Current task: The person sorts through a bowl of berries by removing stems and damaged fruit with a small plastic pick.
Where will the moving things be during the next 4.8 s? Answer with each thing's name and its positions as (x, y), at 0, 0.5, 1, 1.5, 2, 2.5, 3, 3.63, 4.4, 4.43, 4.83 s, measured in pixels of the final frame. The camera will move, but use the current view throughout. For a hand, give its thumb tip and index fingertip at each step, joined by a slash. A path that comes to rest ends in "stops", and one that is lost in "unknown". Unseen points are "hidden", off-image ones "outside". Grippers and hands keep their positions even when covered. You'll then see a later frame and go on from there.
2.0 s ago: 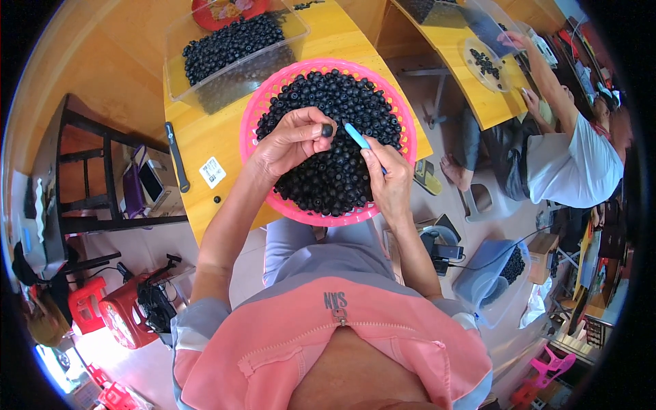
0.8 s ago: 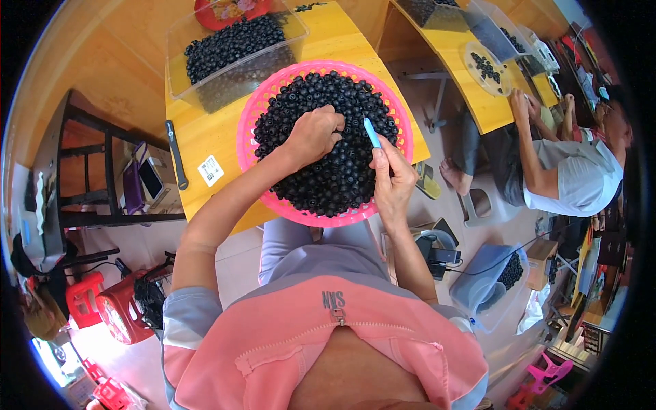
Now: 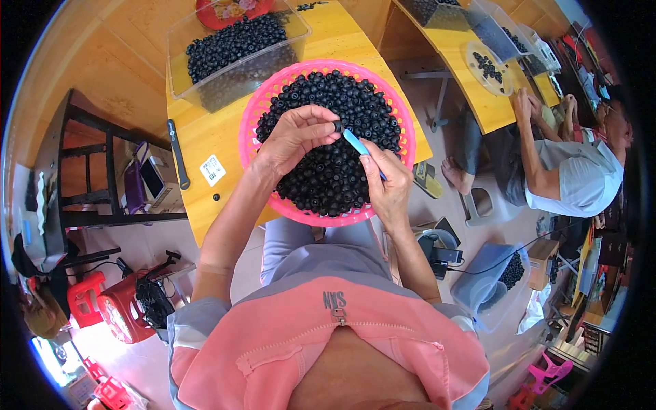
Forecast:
light blue plastic pick: (357, 143) (358, 139) (359, 134) (359, 136) (369, 132) (368, 132) (359, 139) (359, 140) (355, 137) (354, 137) (360, 133)
dark berry: (338, 126) (338, 126) (327, 138) (324, 122) hidden hidden hidden hidden hidden hidden hidden
left hand: (329, 126)/(333, 117) (329, 127)/(333, 117) (317, 131)/(320, 126) (312, 122)/(314, 112) (289, 75)/(291, 65) (330, 130)/(333, 128) (326, 118)/(331, 109) (334, 126)/(339, 116) (322, 118)/(323, 110) (319, 115)/(321, 107) (239, 34)/(238, 21)

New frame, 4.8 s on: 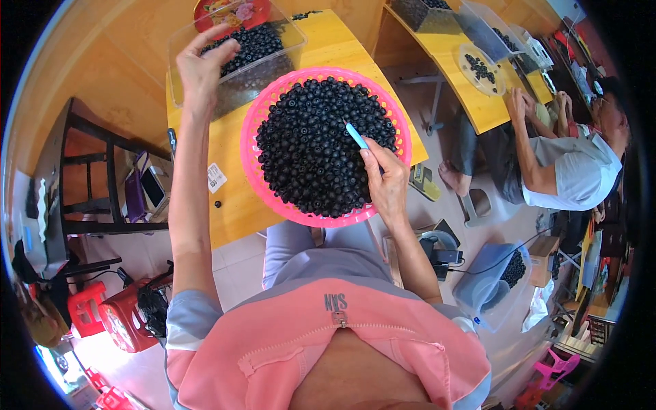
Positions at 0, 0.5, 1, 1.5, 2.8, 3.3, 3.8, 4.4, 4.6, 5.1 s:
dark berry: hidden hidden (335, 133) (333, 130) (332, 129) (322, 127) (327, 126) hidden hidden hidden
left hand: (239, 44)/(238, 31) (326, 155)/(330, 148) (329, 135)/(330, 128) (329, 138)/(332, 124) (324, 137)/(321, 128) (318, 135)/(314, 123) (319, 126)/(325, 120) (220, 42)/(221, 35) (203, 30)/(203, 25) (203, 32)/(203, 28)

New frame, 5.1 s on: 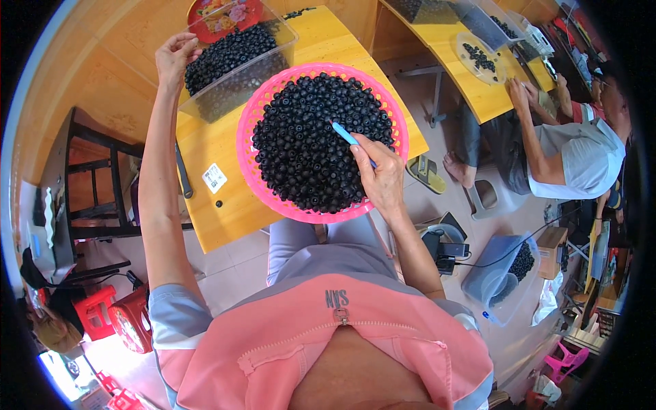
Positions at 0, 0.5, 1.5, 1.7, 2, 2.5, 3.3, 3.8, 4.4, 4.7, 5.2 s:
light blue plastic pick: (346, 135) (351, 137) (349, 142) (349, 143) (347, 142) (348, 137) (348, 135) (348, 137) (341, 151) stops
dark berry: hidden (303, 102) (326, 124) (331, 128) (326, 131) (307, 128) hidden hidden hidden hidden hidden
left hand: (194, 38)/(195, 34) (296, 106)/(296, 92) unknown

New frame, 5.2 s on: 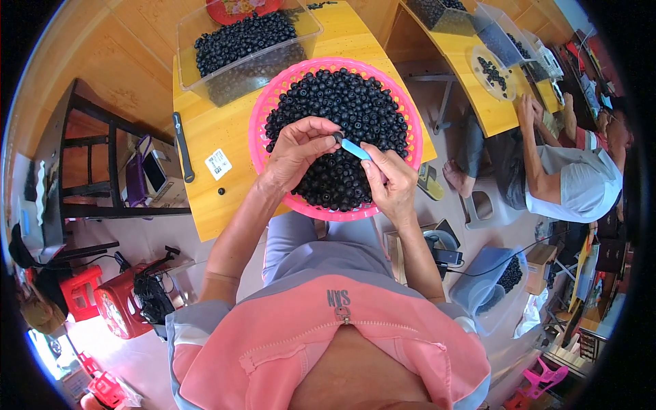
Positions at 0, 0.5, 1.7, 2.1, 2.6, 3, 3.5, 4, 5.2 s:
light blue plastic pick: (357, 151) (356, 150) (353, 142) (361, 137) (359, 138) (360, 141) (363, 138) (360, 138) (361, 143)
dark berry: (338, 136) (336, 138) (332, 150) (329, 130) (320, 120) hidden hidden hidden hidden
left hand: (331, 140)/(333, 127) (328, 142)/(330, 132) (322, 148)/(323, 138) (319, 132)/(326, 117) (318, 124)/(314, 117) (249, 54)/(250, 51) (318, 117)/(318, 116) (319, 141)/(325, 132) (330, 125)/(337, 119)
right hand: (365, 162)/(366, 144) (365, 162)/(365, 144) (365, 155)/(366, 140) stops

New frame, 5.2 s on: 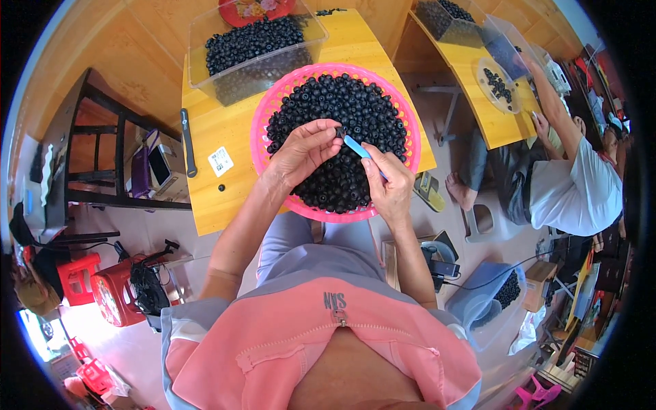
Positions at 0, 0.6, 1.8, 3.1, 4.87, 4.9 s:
dark berry: (340, 131) (340, 133) (314, 113) hidden hidden hidden
left hand: (329, 129)/(336, 124) (330, 131)/(335, 126) (301, 110)/(301, 105) (331, 129)/(335, 121) (328, 136)/(334, 130) (328, 136)/(334, 129)

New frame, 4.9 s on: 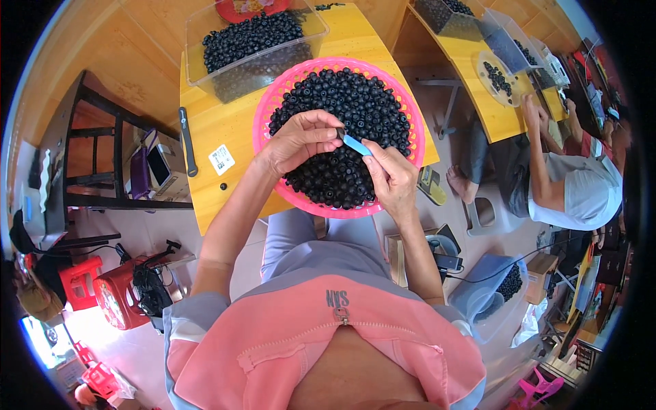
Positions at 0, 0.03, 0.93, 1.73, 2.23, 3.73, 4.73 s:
light blue plastic pick: (358, 146) (358, 146) (363, 139) (356, 153) (352, 150) (373, 143) (360, 143)
dark berry: (340, 132) (340, 132) (317, 130) (335, 138) (328, 139) hidden hidden
left hand: (331, 132)/(338, 125) (331, 132)/(338, 124) (308, 131)/(309, 124) (333, 145)/(329, 132) (326, 148)/(319, 140) (308, 98)/(301, 102) (330, 125)/(336, 116)
right hand: (367, 157)/(367, 141) (367, 157)/(367, 141) (371, 151)/(372, 138) (365, 166)/(365, 147) (362, 161)/(362, 144) (379, 156)/(380, 140) (367, 155)/(370, 141)

